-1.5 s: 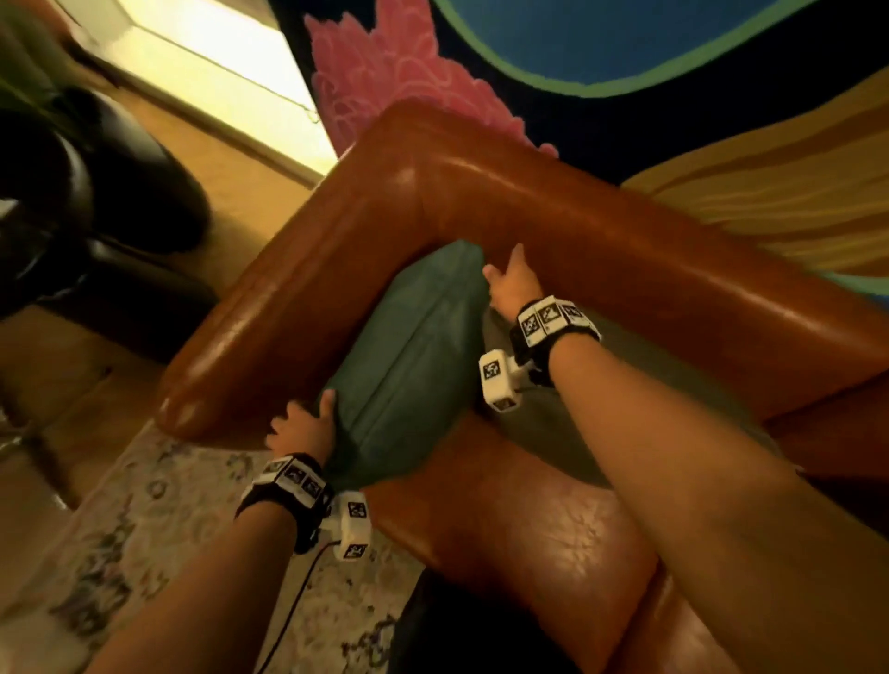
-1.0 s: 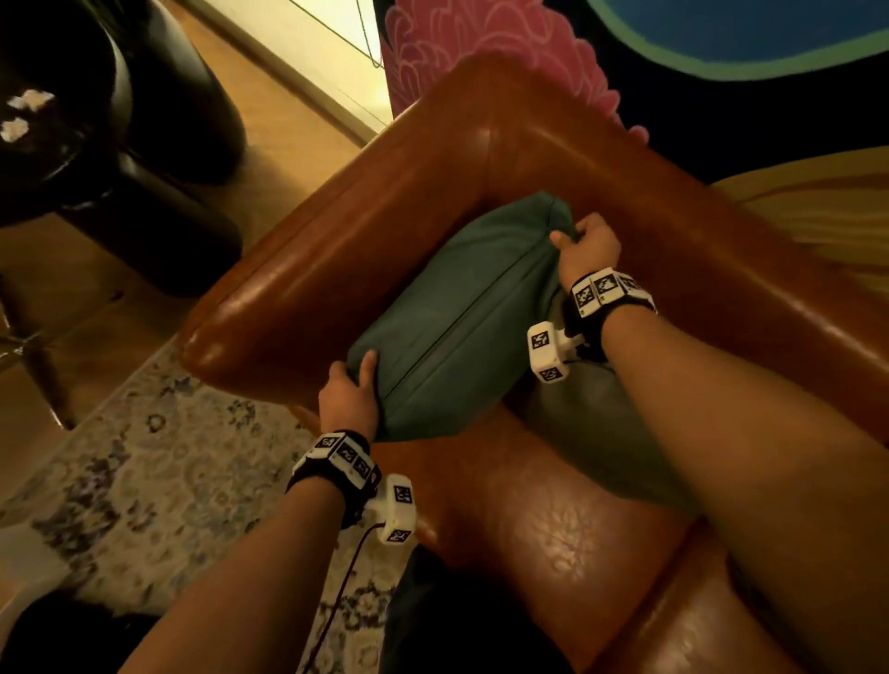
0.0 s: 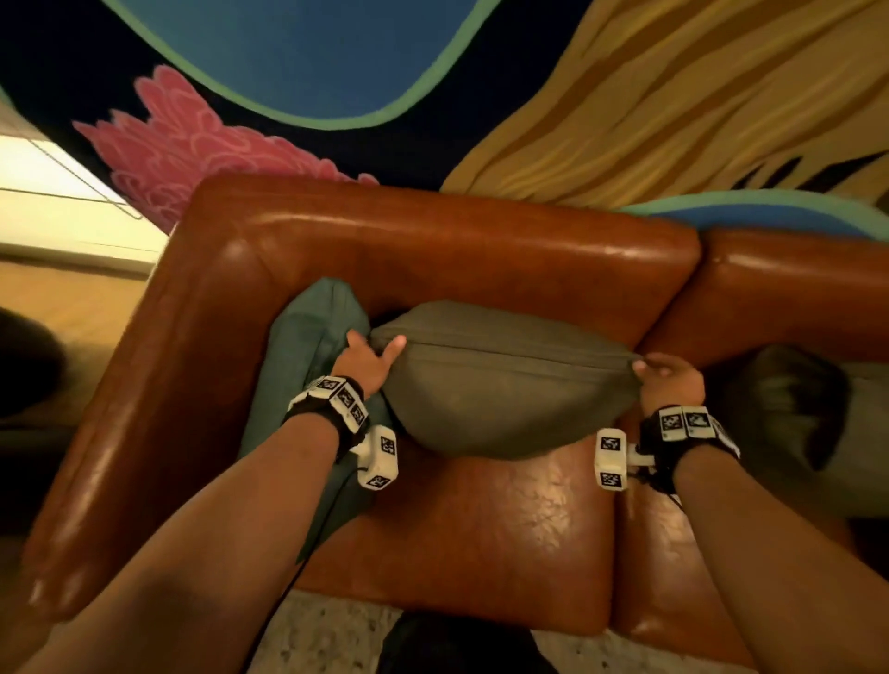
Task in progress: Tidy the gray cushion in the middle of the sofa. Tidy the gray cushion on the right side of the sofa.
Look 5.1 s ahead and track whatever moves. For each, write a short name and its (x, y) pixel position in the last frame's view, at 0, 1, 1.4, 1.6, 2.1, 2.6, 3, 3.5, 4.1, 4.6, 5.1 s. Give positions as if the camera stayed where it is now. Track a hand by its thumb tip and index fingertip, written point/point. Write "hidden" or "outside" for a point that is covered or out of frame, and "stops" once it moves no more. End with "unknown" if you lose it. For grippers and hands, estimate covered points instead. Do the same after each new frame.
gray zippered cushion: (503, 378) (500, 381) (502, 377) (526, 366) (526, 366) hidden hidden hidden hidden hidden hidden
left hand: (399, 335)/(361, 340) (386, 336)/(372, 318) (420, 379)/(417, 343) (395, 351)/(376, 327) outside outside outside outside outside outside outside
right hand: (635, 368)/(641, 363) (630, 368)/(655, 346) (532, 407)/(553, 362) (658, 406)/(701, 387) outside outside outside outside outside outside outside

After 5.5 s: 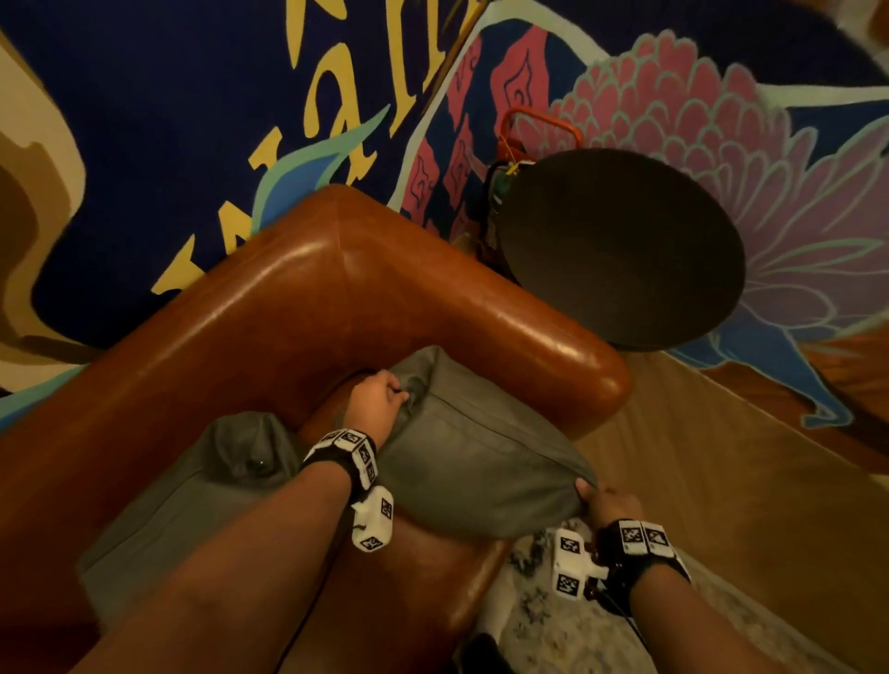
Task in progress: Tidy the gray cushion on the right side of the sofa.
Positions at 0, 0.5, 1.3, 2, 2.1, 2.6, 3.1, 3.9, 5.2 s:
gray zippered cushion: (475, 452) (474, 455) (463, 457) (455, 448) (458, 442) (450, 451) (453, 448) (391, 425) (387, 408)
left hand: (406, 394)/(397, 397) (400, 404)/(390, 411) (352, 413)/(334, 390) (427, 391)/(401, 411) (369, 354)/(347, 389) (356, 343)/(326, 367) (352, 333)/(330, 358) (469, 461)/(455, 414) (448, 444)/(449, 441)
right hand: (573, 476)/(585, 494) (576, 492)/(579, 487) (556, 462)/(579, 485) (534, 423)/(522, 439) (590, 426)/(572, 455) (587, 453)/(600, 478) (599, 441)/(600, 468) (482, 404)/(499, 415) (496, 432)/(499, 434)

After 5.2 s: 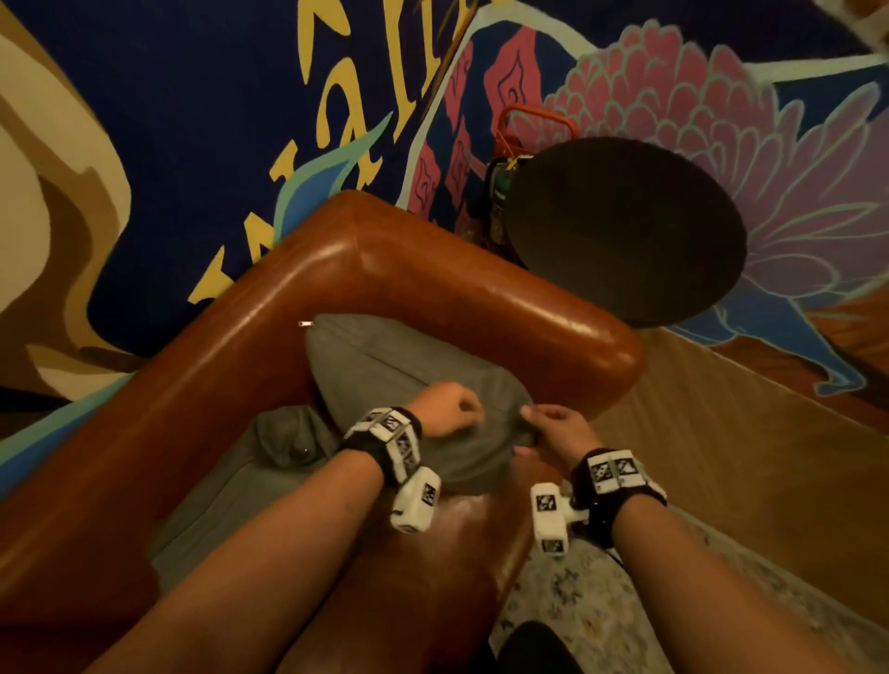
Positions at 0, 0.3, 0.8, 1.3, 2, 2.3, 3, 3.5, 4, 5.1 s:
gray zippered cushion: (414, 396) (431, 397) (462, 403) (451, 410) (430, 410) (438, 411) (440, 406) (433, 395) (437, 389) (442, 398)
left hand: (479, 420)/(478, 418) (330, 325)/(317, 335) (435, 316)/(429, 319) (353, 372)/(354, 382) (327, 330)/(354, 357) (340, 330)/(334, 363) (370, 435)/(359, 435) (419, 431)/(400, 429) (361, 362)/(337, 364) (380, 328)/(377, 312)
right hand: (521, 406)/(523, 409) (544, 422)/(547, 415) (436, 366)/(468, 331) (507, 350)/(517, 344) (404, 396)/(412, 367) (506, 448)/(519, 393) (503, 328)/(493, 337) (461, 358)/(462, 386) (420, 415)/(421, 371) (507, 436)/(517, 396)

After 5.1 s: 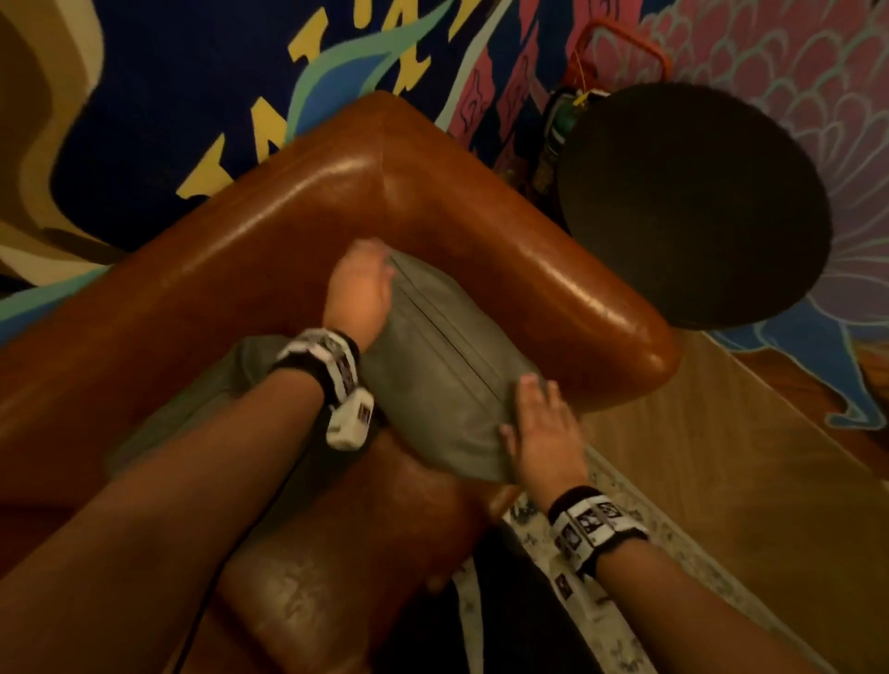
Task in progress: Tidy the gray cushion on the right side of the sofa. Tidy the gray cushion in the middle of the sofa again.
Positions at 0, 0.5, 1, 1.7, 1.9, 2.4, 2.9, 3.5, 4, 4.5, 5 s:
gray zippered cushion: (444, 368) (434, 368) (402, 372) stops
gray zippered cushion: (229, 410) (229, 410) (170, 504) (201, 458) (209, 451) (225, 454) (164, 524) (99, 553) (86, 590) (150, 542) (219, 494)
left hand: (391, 273)/(391, 254) (231, 330)/(220, 327) (108, 568)/(123, 548) (142, 489)/(176, 488) (168, 480)/(174, 476) (172, 487)/(183, 487) (109, 512)/(146, 515) (7, 592)/(33, 549) outside (56, 603)/(48, 598) outside
right hand: (507, 423)/(527, 381) (467, 378)/(467, 364) (284, 391)/(287, 378) (333, 329)/(329, 322) (304, 362)/(322, 328) (336, 366)/(336, 337) (257, 409)/(285, 398) (274, 379)/(298, 397) (258, 342)/(302, 365) (298, 372)/(317, 360) (320, 339)/(351, 332)

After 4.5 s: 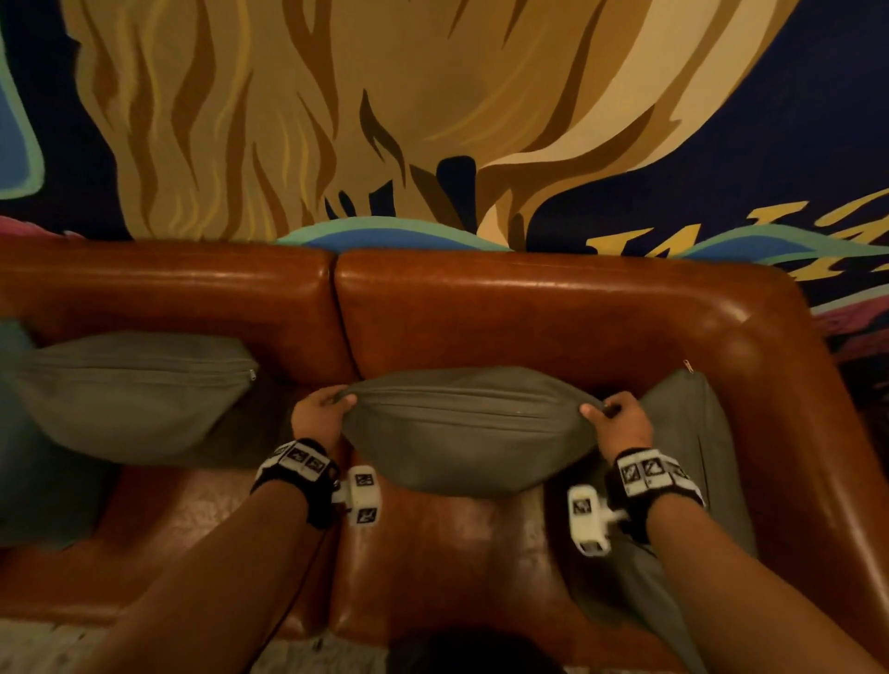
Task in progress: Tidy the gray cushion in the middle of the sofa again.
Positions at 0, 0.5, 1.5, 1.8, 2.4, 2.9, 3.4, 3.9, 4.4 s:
gray zippered cushion: (468, 429) (496, 439) (436, 402) (435, 379) (437, 385) (478, 422) (471, 425) (498, 389) (451, 388)
left hand: (354, 403)/(350, 396) (303, 397)/(298, 402) (448, 379)/(436, 356) (360, 318)/(355, 330) (371, 287)/(368, 318) (502, 412)/(507, 404) (350, 383)/(349, 400) (424, 324)/(420, 331) (341, 383)/(345, 389)
right hand: (586, 407)/(601, 410) (621, 401)/(639, 414) (512, 358)/(530, 364) (539, 332)/(548, 321) (564, 390)/(565, 393) (568, 405)/(585, 406) (603, 397)/(604, 415) (411, 372)/(424, 336) (538, 337)/(530, 329)

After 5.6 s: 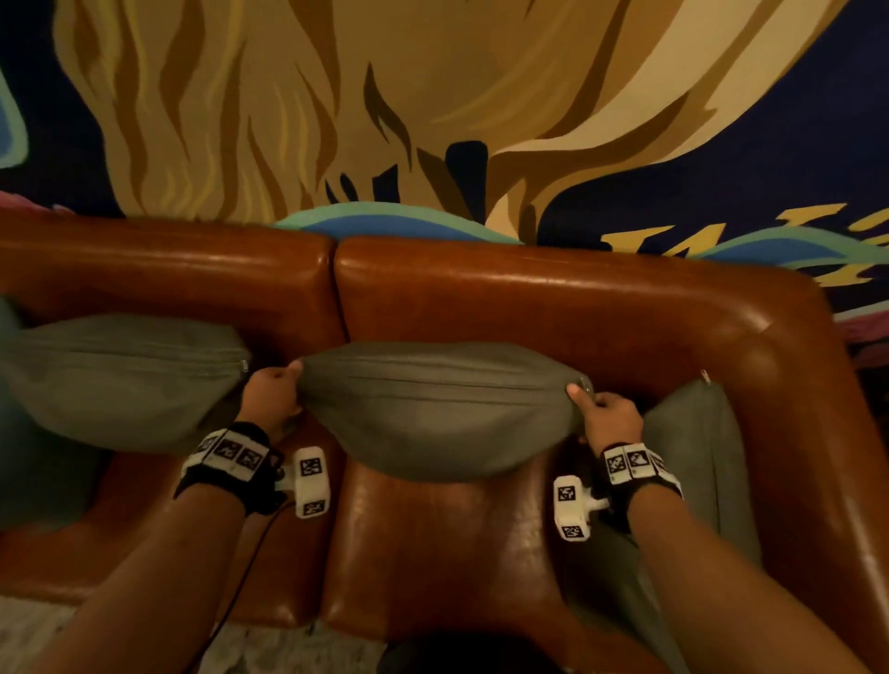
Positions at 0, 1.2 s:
gray zippered cushion: (439, 410) (484, 414)
left hand: (298, 359)/(305, 383) (385, 368)/(367, 367)
right hand: (568, 387)/(575, 414) (620, 394)/(647, 379)

